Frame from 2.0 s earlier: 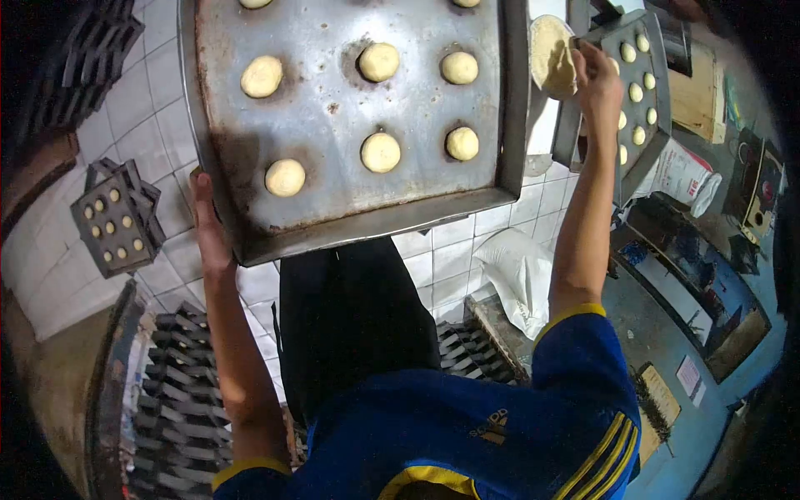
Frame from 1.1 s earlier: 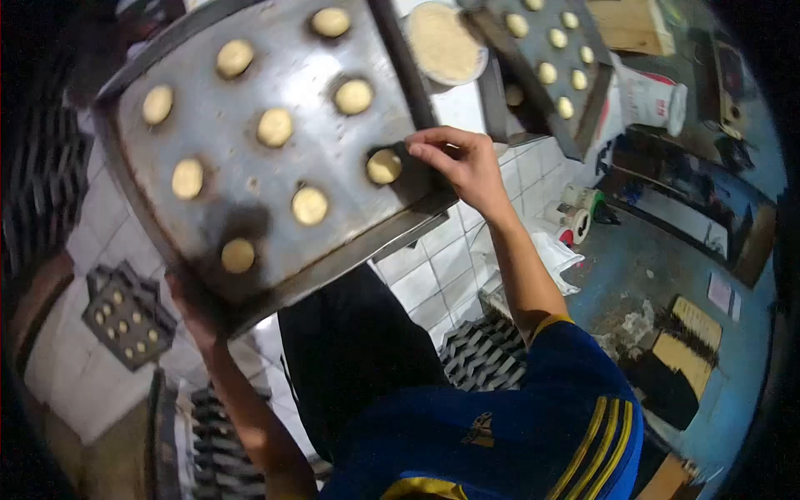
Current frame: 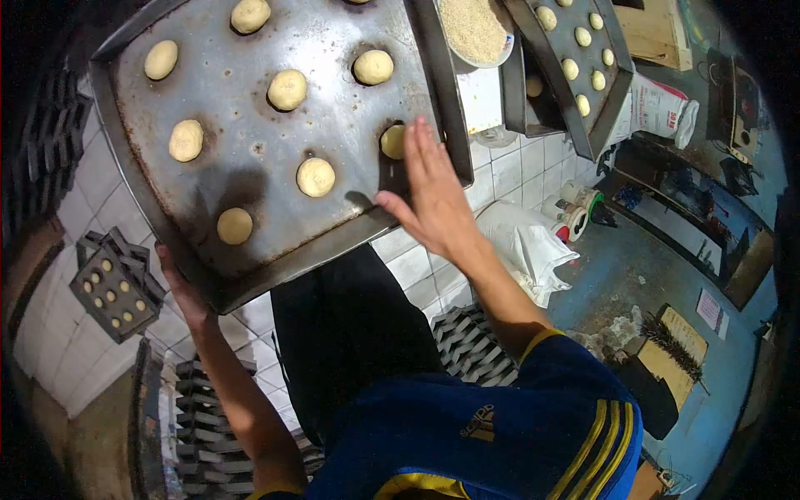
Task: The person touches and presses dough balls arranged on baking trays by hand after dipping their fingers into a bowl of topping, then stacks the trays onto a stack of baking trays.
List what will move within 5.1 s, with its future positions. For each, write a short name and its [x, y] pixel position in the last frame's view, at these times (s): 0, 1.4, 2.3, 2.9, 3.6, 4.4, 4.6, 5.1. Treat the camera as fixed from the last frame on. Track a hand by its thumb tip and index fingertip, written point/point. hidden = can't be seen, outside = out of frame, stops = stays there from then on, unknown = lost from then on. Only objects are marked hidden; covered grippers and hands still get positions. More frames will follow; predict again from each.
metal baking tray with dough balls: [286, 100] [243, 185] [148, 220] [146, 200] [122, 248] [105, 301] stops
left hand: [156, 250]/[175, 223] [177, 365]/[176, 347] [188, 281]/[184, 273] [176, 239]/[177, 249] [221, 332]/[222, 321] [248, 274]/[229, 239] [248, 329]/[229, 303] [260, 304]/[251, 287]
right hand: [380, 191]/[415, 125] [577, 73]/[537, 39] [259, 4]/[274, 32] [195, 56]/[233, 64] [318, 183]/[327, 184] [599, 99]/[573, 84] [561, 105]/[536, 102] [537, 158]/[522, 164]

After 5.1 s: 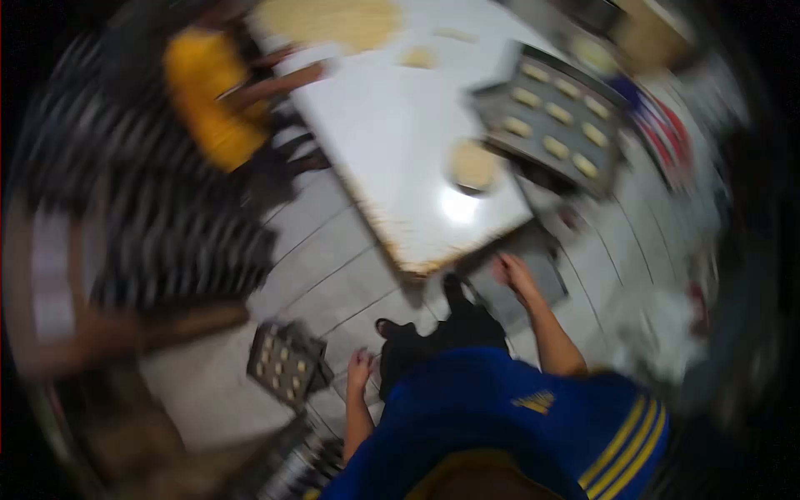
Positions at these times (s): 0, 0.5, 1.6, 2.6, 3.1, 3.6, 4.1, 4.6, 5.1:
metal baking tray with dough balls: hidden outside outside [299, 334] [358, 248] [369, 249] [356, 246] [345, 248] [345, 249]
left hand: [367, 353]/[366, 347] outside outside [275, 385]/[276, 373] [310, 296]/[311, 286] [305, 290]/[315, 286] [306, 283]/[309, 277] stops
right hand: [503, 253]/[497, 261] [328, 339]/[335, 339] [293, 417]/[299, 412] [399, 306]/[406, 290] [465, 253]/[475, 256] [438, 193]/[439, 188] [417, 204]/[421, 204] [359, 249]/[354, 244] [387, 215]/[383, 205]

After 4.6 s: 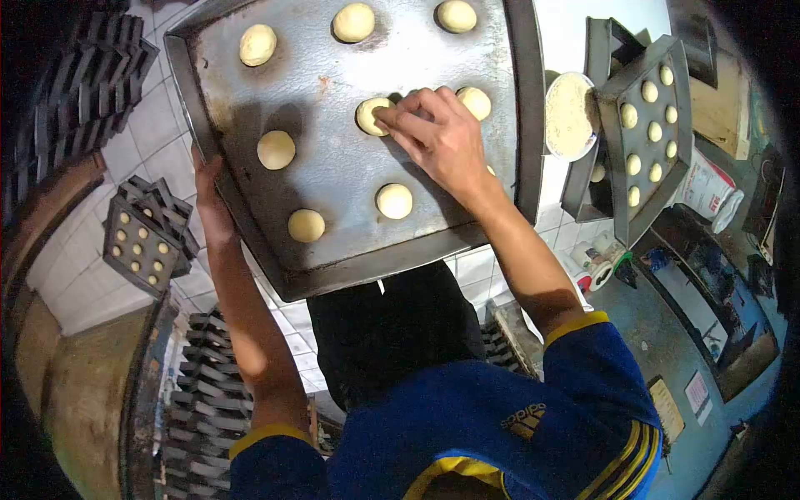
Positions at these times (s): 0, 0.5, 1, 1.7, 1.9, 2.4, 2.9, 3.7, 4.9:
left hand: [216, 156]/[218, 129] [216, 157]/[216, 129] [212, 158]/[219, 139] [205, 160]/[221, 146] [207, 162]/[219, 149] [206, 163]/[215, 147] [204, 161]/[217, 148] [210, 165]/[217, 143] [210, 167]/[213, 150]
right hand: [389, 129]/[383, 115] [533, 123]/[541, 101] [575, 128]/[578, 120] [484, 112]/[488, 101] [478, 126]/[486, 100] [450, 143]/[480, 93] [574, 136]/[576, 132] [472, 21]/[471, 6] [585, 126]/[585, 120]

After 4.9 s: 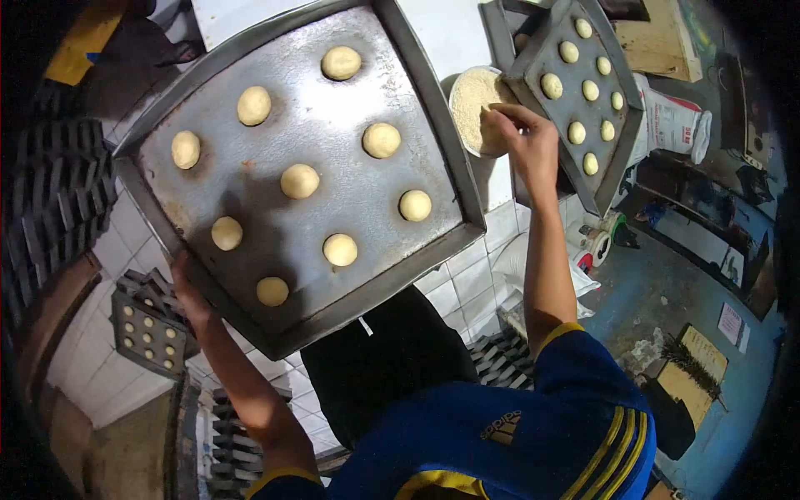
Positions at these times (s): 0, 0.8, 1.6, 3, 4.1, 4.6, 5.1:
metal baking tray with dough balls: [300, 181] [300, 181] [303, 180] [269, 212] [292, 190] [285, 193] [284, 192]
left hand: [182, 258]/[183, 241] [183, 251]/[172, 229] [183, 254]/[174, 237] [175, 254]/[169, 224] stops
right hand: [496, 117]/[497, 110] [261, 114]/[243, 106] [481, 119]/[486, 111] [230, 249]/[214, 248] [480, 124]/[486, 113] [369, 131]/[371, 122] [172, 162]/[170, 152]

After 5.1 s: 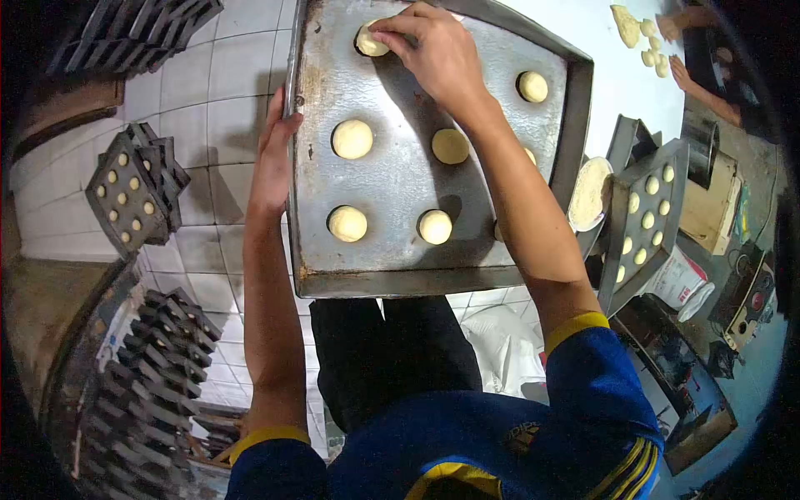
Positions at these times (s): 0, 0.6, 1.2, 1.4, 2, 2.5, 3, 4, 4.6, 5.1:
metal baking tray with dough balls: [444, 146] [442, 147] [445, 149] [448, 149] [437, 144] [448, 154] [430, 176] [431, 176] [443, 174] [443, 169]
left hand: [295, 116]/[295, 88] [298, 110]/[300, 82] [300, 116]/[305, 85] [300, 116]/[302, 86] [269, 152]/[295, 142] [289, 181]/[289, 145] [295, 188]/[301, 145] [297, 183]/[293, 145] [299, 187]/[292, 149] [296, 186]/[286, 148]
right hand: [386, 35]/[386, 26] [389, 41]/[386, 23] [349, 79]/[355, 23] [445, 43]/[440, 0] [598, 220]/[601, 214] [599, 222]/[599, 215] [355, 253]/[343, 243] [568, 226]/[575, 208] [588, 219]/[594, 211] [595, 224]/[595, 213]

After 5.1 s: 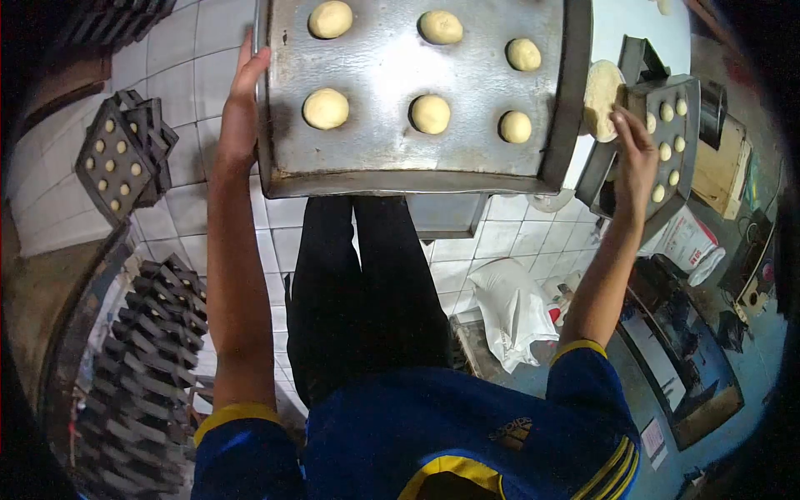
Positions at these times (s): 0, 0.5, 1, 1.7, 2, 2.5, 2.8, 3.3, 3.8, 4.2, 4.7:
metal baking tray with dough balls: [435, 40] [438, 47] [436, 46] [433, 35] [418, 33] [419, 32] [424, 33] [435, 37] [431, 37] [431, 36] [417, 39]
left hand: [263, 52]/[259, 36] [269, 49]/[266, 35] [262, 49]/[262, 37] [257, 55]/[264, 50] [247, 61]/[256, 52] [249, 58]/[258, 52] [247, 60]/[259, 56] [262, 50]/[274, 44] [264, 50]/[266, 43] [263, 53]/[273, 48] [240, 75]/[253, 89]
right hand: [616, 117]/[614, 109] [452, 123]/[449, 109] [454, 137]/[437, 105] [629, 105]/[636, 96] [617, 102]/[621, 98] [631, 102]/[622, 97] [573, 132]/[566, 121] [534, 144]/[534, 133] [514, 164]/[552, 124] [532, 147]/[565, 113] [637, 190]/[623, 162]

